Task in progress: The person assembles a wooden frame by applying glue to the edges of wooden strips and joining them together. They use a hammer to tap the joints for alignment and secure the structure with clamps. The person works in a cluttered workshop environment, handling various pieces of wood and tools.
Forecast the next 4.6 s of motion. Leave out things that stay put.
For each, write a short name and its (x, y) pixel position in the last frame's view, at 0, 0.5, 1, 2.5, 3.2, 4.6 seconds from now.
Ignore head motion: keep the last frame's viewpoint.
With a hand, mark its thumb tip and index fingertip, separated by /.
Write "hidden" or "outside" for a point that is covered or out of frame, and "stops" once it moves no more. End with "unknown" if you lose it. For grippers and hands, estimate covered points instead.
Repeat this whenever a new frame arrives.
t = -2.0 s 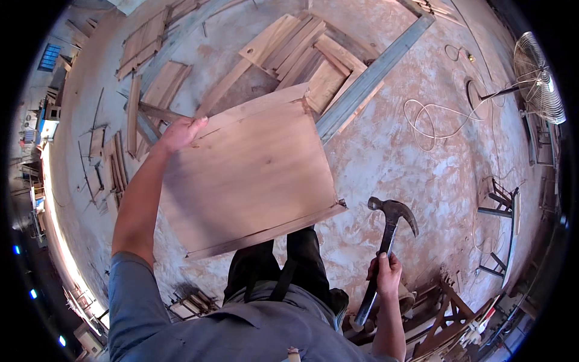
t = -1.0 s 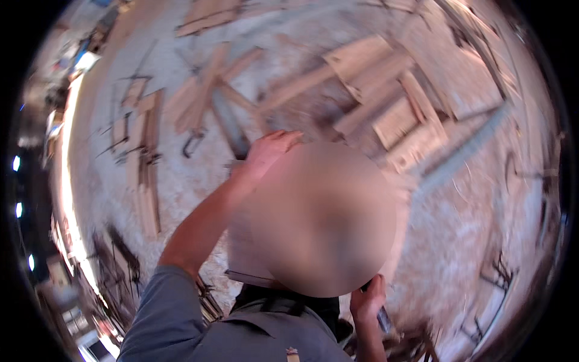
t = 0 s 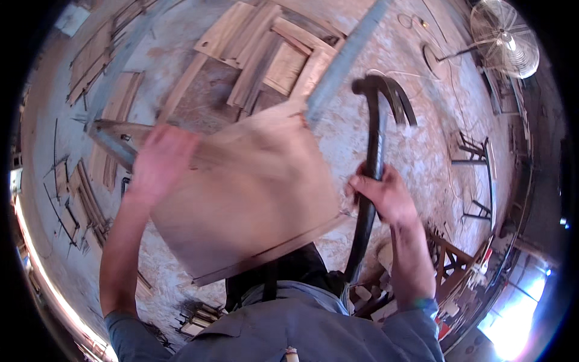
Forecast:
claw hammer: (375, 158) (372, 188) (368, 156) (355, 171) (360, 170) (387, 210)
wooden panel with partial frame: (246, 195) (246, 195) (249, 190) (266, 184) (268, 187) (252, 185)
mitered wooden strip: (213, 158) (354, 188) (347, 155) (339, 168) stops
left hand: (184, 154)/(195, 136) (343, 173)/(353, 165) (253, 118)/(236, 118) (271, 108)/(251, 115) (270, 107)/(250, 114) (350, 196)/(341, 183)
right hand: (349, 182)/(351, 183) (364, 203)/(361, 197) (356, 173)/(356, 166) (345, 188)/(349, 185) (346, 184)/(350, 181) (381, 211)/(378, 210)

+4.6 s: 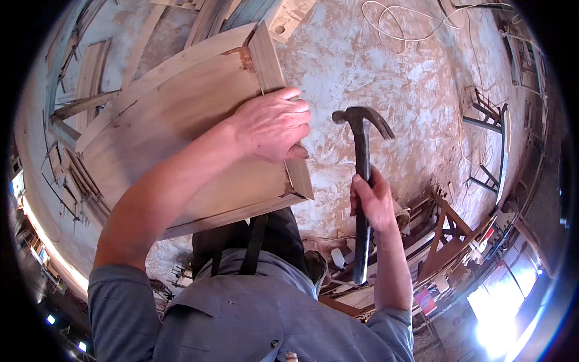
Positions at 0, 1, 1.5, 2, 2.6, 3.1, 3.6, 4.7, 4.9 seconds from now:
claw hammer: (364, 176) (352, 209) (353, 204) (333, 206) (354, 177) (330, 174) (341, 192) (333, 220) (354, 214)
wooden panel with partial frame: (194, 140) (189, 137) (178, 137) (186, 145) (190, 152) (188, 154) (188, 150) (185, 138) (188, 140)
mitered wooden strip: (282, 113) (278, 119) (276, 137) (272, 129) (278, 136) (275, 134) (274, 133) (265, 119) (268, 118)
left hand: (304, 155)/(290, 136) (306, 152)/(284, 137) (284, 116)/(277, 100) (175, 54)/(162, 73) (178, 55)/(168, 77) (173, 56)/(166, 78) (168, 53)/(162, 74) (159, 41)/(152, 63) (158, 44)/(152, 65)
right hand: (353, 177)/(351, 174) (357, 197)/(345, 208) (359, 194)/(343, 204) (338, 193)/(327, 206) (357, 158)/(339, 171) (335, 151)/(324, 169) (347, 175)/(333, 189) (332, 205)/(325, 218) (359, 195)/(345, 208)

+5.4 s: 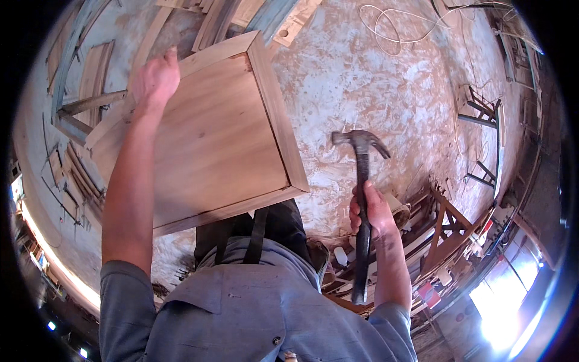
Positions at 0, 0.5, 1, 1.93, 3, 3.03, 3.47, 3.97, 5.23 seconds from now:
claw hammer: (364, 201) (341, 201) (343, 158) (358, 186) (348, 183) (347, 182) (351, 61) outside outside
wooden panel with partial frame: (201, 138) (195, 142) (196, 144) (193, 134) (182, 146) (181, 146) (166, 152) stops
mitered wooden strip: (279, 113) (274, 117) (278, 120) (263, 97) (265, 106) stops
left hand: (174, 47)/(163, 67) (172, 51)/(164, 71) (174, 55)/(169, 78) (159, 52)/(152, 74) (167, 83)/(157, 72) (165, 87)/(154, 74) (171, 199)/(156, 184) (191, 246)/(176, 240) (222, 260)/(212, 265)
right hand: (364, 182)/(353, 195) (344, 183)/(336, 198) (349, 132)/(336, 148) (366, 165)/(353, 180) (349, 164)/(348, 174) (348, 162)/(348, 172) (340, 75)/(351, 86) outside/(323, 7) (434, 22)/(434, 25)

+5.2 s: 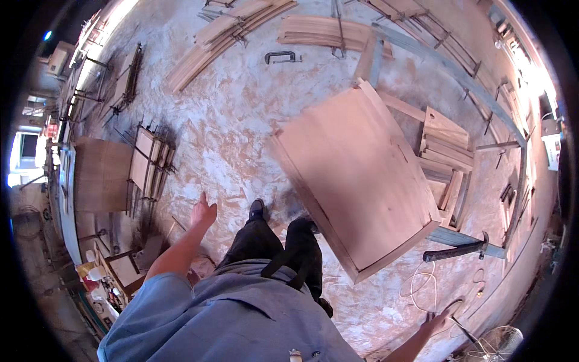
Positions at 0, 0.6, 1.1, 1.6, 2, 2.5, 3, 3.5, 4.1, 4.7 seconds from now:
long metal bar clamp: (152, 168) (152, 168) (152, 168) (152, 168) (152, 168) (152, 168) (152, 168) (152, 168) (152, 156) (152, 155)
left hand: (217, 203)/(204, 188) (164, 204)/(157, 205) (203, 281)/(206, 286) (181, 242)/(184, 242) (169, 223)/(171, 221) (178, 193)/(178, 198) (188, 161)/(188, 169) (194, 132)/(194, 142) (190, 125)/(192, 135) (186, 125)/(190, 135)
right hand: (448, 311)/(444, 312) (344, 286)/(346, 289) (301, 224)/(303, 228) (253, 191)/(260, 195) (184, 169)/(192, 172) (179, 134)/(184, 134) (167, 113)/(172, 111) (167, 124)/(165, 121) (165, 127)/(167, 126) (166, 119)/(170, 120)

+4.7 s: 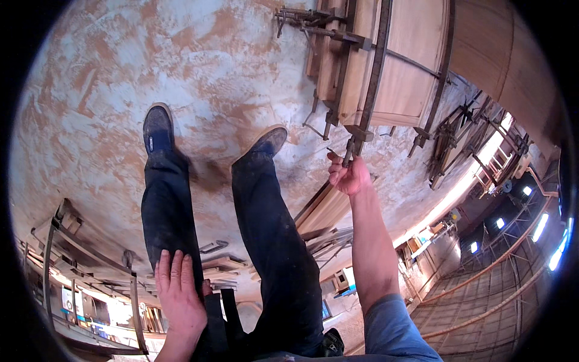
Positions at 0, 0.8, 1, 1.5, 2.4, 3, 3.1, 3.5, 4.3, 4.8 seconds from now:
long metal bar clamp: (377, 63) (370, 70) (368, 67) (365, 29) (361, 42) (364, 37) (371, 40) (372, 42) (369, 41) (355, 34)
long metal bar clamp: (407, 60) (407, 60) (407, 60) (407, 60) (396, 56) (391, 54) (391, 54) (389, 52) (384, 48) (380, 45)
left hand: (203, 284)/(185, 258) (197, 278)/(182, 251) (196, 273)/(181, 248) (192, 267)/(178, 242) (290, 43)/(297, 24) (300, 14)/(289, 31) (301, 12)/(293, 32) (288, 6)/(286, 22) (285, 25)/(277, 20) (274, 4)/(272, 20)
right hand: (350, 148)/(333, 155) (334, 146)/(333, 153) (331, 146)/(332, 153) (327, 145)/(328, 148) (338, 150)/(330, 151) (339, 150)/(334, 150) (340, 153)/(336, 149) (334, 162)/(335, 159) (325, 166)/(322, 158) (328, 159)/(317, 154)

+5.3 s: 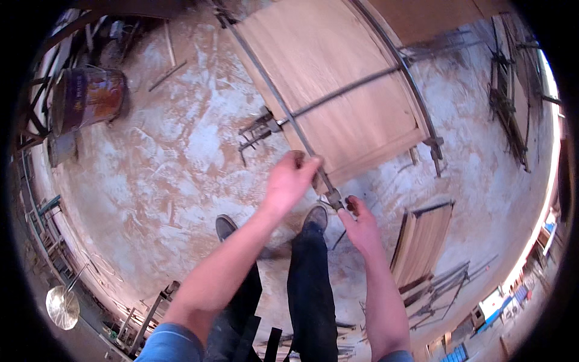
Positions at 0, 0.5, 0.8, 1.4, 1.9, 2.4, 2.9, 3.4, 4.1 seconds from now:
long metal bar clamp: (280, 101) (272, 85) (281, 106) (276, 110) (254, 98) (194, 123) (186, 155) (208, 134) (208, 134)
long metal bar clamp: (342, 91) (342, 91) (342, 91) (342, 91) (342, 91) (342, 91) (342, 91) (342, 91) (356, 84)
left hand: (312, 160)/(298, 162) (313, 148)/(308, 152) (311, 149)/(311, 148) (307, 148)/(309, 149) (287, 154)/(285, 150) (237, 209)/(237, 205) (220, 210)/(224, 208) (241, 167)/(231, 149) (317, 109)/(319, 97)
right hand: (348, 208)/(349, 204) (349, 203)/(341, 202) (337, 227)/(335, 218) (316, 191)/(334, 195) (286, 223)/(304, 205) (241, 264)/(256, 249) (305, 251)/(303, 249) (444, 166)/(431, 166) (415, 205)/(410, 207)

